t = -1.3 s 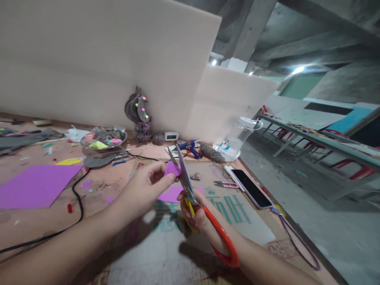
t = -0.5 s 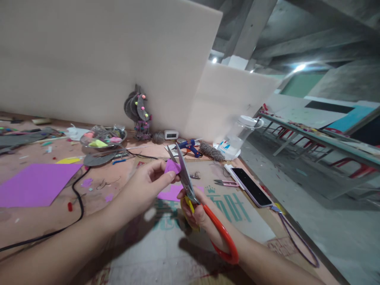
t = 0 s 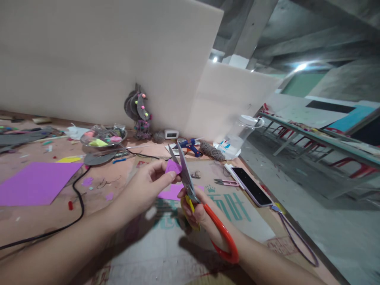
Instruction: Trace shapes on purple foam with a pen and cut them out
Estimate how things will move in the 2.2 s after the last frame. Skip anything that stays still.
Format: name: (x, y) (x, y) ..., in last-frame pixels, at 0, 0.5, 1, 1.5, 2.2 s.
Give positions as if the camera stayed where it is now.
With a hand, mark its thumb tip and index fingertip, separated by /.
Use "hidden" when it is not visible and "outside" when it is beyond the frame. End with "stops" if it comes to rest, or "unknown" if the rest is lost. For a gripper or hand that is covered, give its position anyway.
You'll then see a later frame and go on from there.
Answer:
left hand: (177, 173)/(175, 178) (177, 173)/(175, 178) (175, 171)/(175, 175) (173, 165)/(173, 172) (176, 167)/(175, 175)

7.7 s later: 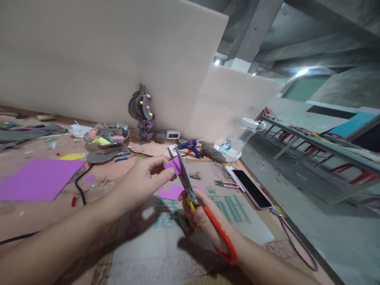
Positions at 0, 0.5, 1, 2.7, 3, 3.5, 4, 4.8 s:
left hand: (176, 168)/(175, 178) (175, 168)/(172, 178) (176, 168)/(174, 177) (176, 167)/(173, 175) (176, 167)/(174, 175) (175, 167)/(172, 175) (174, 165)/(170, 174) (172, 164)/(164, 176)
right hand: (198, 212)/(183, 203) (199, 214)/(179, 202) (200, 212)/(180, 203) (198, 210)/(182, 203) (198, 211)/(181, 202) (196, 212)/(181, 203) (196, 210)/(180, 203) (191, 209)/(181, 203)

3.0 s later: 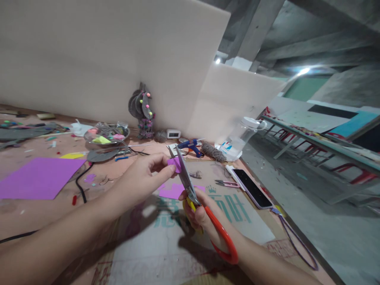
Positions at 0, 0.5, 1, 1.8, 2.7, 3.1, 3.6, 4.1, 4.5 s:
left hand: (177, 166)/(174, 174) (176, 166)/(172, 174) (175, 164)/(170, 173) (173, 163)/(164, 175) (173, 163)/(164, 175) (176, 172)/(171, 182) (176, 165)/(171, 177) stops
right hand: (199, 211)/(182, 201) (197, 211)/(181, 202) (197, 209)/(181, 202) (191, 208)/(182, 202) (192, 209)/(182, 203) (196, 210)/(180, 201) stops

